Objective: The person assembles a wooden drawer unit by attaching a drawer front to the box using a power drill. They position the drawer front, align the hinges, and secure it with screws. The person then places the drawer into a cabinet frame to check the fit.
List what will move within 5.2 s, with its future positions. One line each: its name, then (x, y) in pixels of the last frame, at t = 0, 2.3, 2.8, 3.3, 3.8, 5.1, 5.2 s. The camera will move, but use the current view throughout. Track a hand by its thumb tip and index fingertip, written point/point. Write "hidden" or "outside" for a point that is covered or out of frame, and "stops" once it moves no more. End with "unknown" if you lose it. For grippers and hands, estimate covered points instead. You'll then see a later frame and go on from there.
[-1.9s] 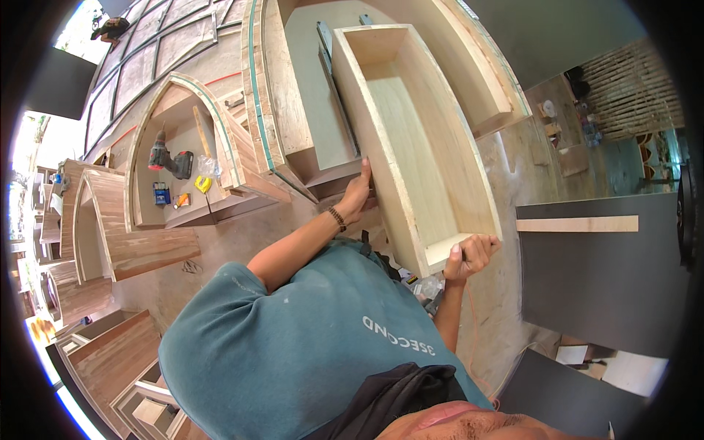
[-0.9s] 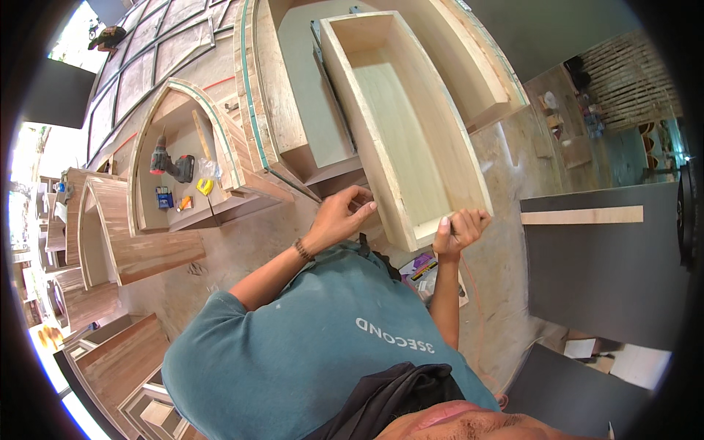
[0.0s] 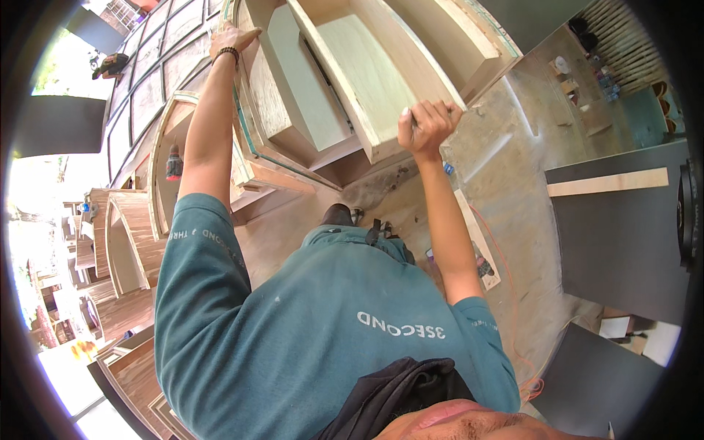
wooden drawer box: (372, 64) (356, 46) (337, 46) (339, 36) (327, 39) (335, 63) (334, 63)
green pencil: hidden hidden (639, 99) outside outside outside outside
left hand: (261, 32)/(224, 25) (367, 8)/outside (357, 2)/(337, 4) (362, 9)/(341, 11) (369, 16)/(344, 15) (379, 19)/(370, 24) (379, 20)/(370, 24)

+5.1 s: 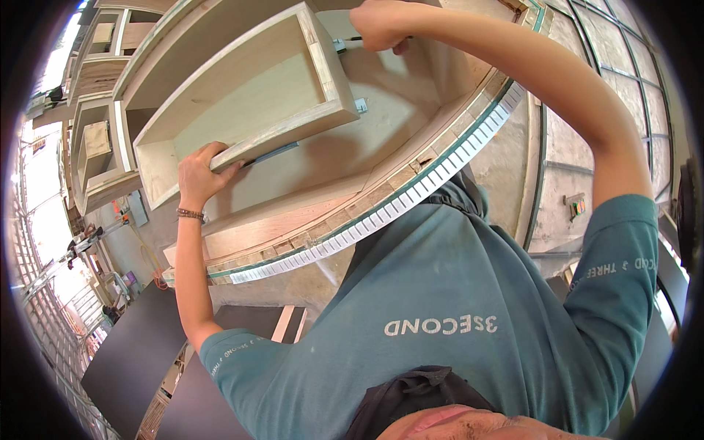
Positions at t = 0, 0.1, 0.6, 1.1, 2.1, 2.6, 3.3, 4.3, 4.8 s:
green pencil: (357, 40) (370, 39) (369, 51) (371, 53) (369, 52) (371, 53) (371, 52) (392, 86) (389, 94)
right hand: (374, 44)/(381, 46) (372, 42)/(377, 46) (370, 51)/(372, 55) (369, 51)/(370, 54) (370, 53)/(373, 56) (369, 52)/(367, 54) (373, 51)/(373, 55) (396, 78)/(401, 89) (390, 87)/(397, 97)

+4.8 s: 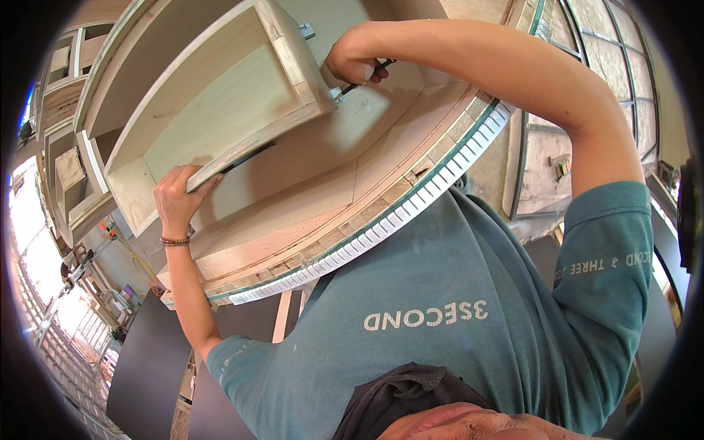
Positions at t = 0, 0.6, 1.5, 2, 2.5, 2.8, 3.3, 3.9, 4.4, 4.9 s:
wooden drawer box: (218, 113) (217, 113) (215, 112) (206, 121) (199, 103) (196, 95) (188, 103) (188, 103) (194, 111) (194, 111)
green pencil: (366, 77) (366, 76) (364, 77) (349, 36) outside (534, 180) outside hidden hidden hidden
left hand: (215, 175)/(198, 172) (215, 175)/(198, 171) (214, 174)/(198, 171) (223, 169)/(203, 157) (221, 143)/(198, 132) (214, 131)/(193, 113) (152, 308)/(135, 299) (166, 269)/(163, 261) (148, 168)/(155, 141) (154, 170)/(155, 143)
right hand: (368, 69)/(376, 79) (367, 69)/(375, 77) (364, 74)/(369, 78) (365, 30)/(363, 24) (492, 28)/outside (589, 221)/(544, 91) outside (117, 264)/(106, 244) (204, 133)/(231, 109) (202, 143)/(232, 119)

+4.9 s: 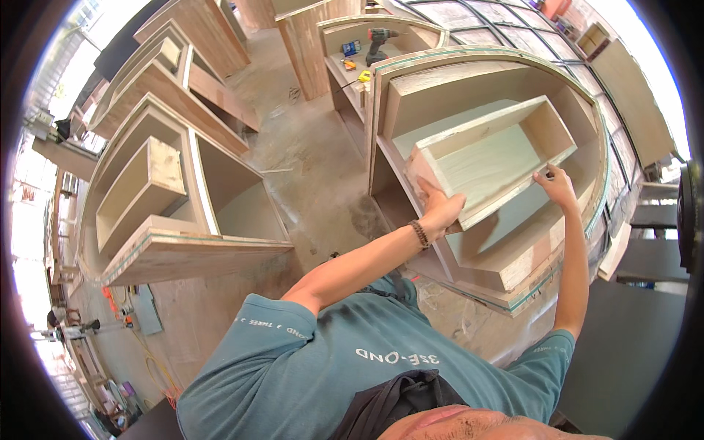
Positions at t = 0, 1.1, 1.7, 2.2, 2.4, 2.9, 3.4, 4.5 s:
wooden drawer box: (493, 159) (418, 208) (416, 204) (378, 150) (333, 135) (254, 68) (218, 63) (537, 187)
left hand: (462, 197)/(418, 182) (338, 268)/(322, 231) (286, 249)/(288, 233) (245, 198)/(261, 193) (211, 191)/(221, 185) (156, 192)/(155, 190) (84, 194)/(86, 184) (487, 27)/(465, 19)
right hand: (535, 175)/(549, 165) (513, 150)/(522, 148) (603, 154)/(611, 146) unknown

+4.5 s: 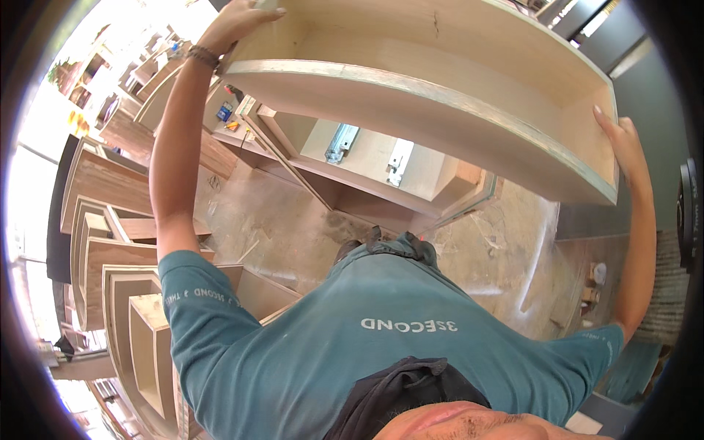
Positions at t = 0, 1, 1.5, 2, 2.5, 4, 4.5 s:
wooden drawer box: (429, 88) (422, 97) (406, 100) (461, 108) stops
gray and red cordless drill: (342, 361) (342, 361) (342, 361) (342, 361) (342, 361) (394, 359) (496, 305)
left hand: (279, 15)/(265, 24) (291, 31)/(276, 42) (247, 27)/(250, 30) (279, 52)/(271, 40) (401, 308)/(395, 309) (408, 360)/(393, 366) (492, 295)/(483, 274)
right hand: (596, 107)/(599, 128) (539, 96)/(562, 114) (574, 120)/(543, 142) (480, 218)/(477, 228) (501, 260)/(500, 262) (459, 328)/(449, 321) (492, 299)/(479, 288)

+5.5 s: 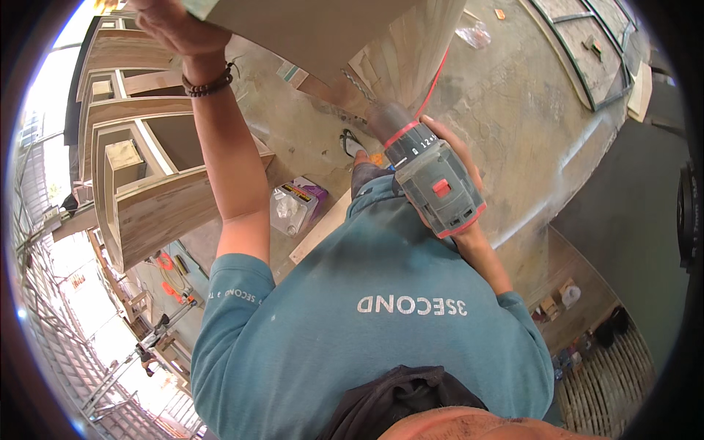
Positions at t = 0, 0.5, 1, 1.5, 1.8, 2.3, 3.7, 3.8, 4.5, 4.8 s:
wooden drawer box: (308, 27) (265, 38) (266, 42) (255, 41) (254, 42) (244, 39) (245, 29) stops
gray and red cordless drill: (427, 174) (418, 177) (420, 171) (419, 174) (418, 176) (421, 174) (403, 171) (403, 171) (401, 166) (403, 160)
left hand: (122, 16)/(197, 1) (103, 11)/(179, 5) (104, 9)/(168, 10) outside/(162, 4) outside/(158, 4) (110, 8)/(125, 14) outside outside outside outside
right hand: (400, 186)/(428, 122) (393, 187)/(415, 119) (395, 184)/(417, 116) (393, 184)/(415, 117) (396, 181)/(414, 116) (401, 173)/(414, 105) (394, 166)/(408, 106) (394, 166)/(408, 106) (389, 163)/(405, 102) (388, 171)/(405, 101)

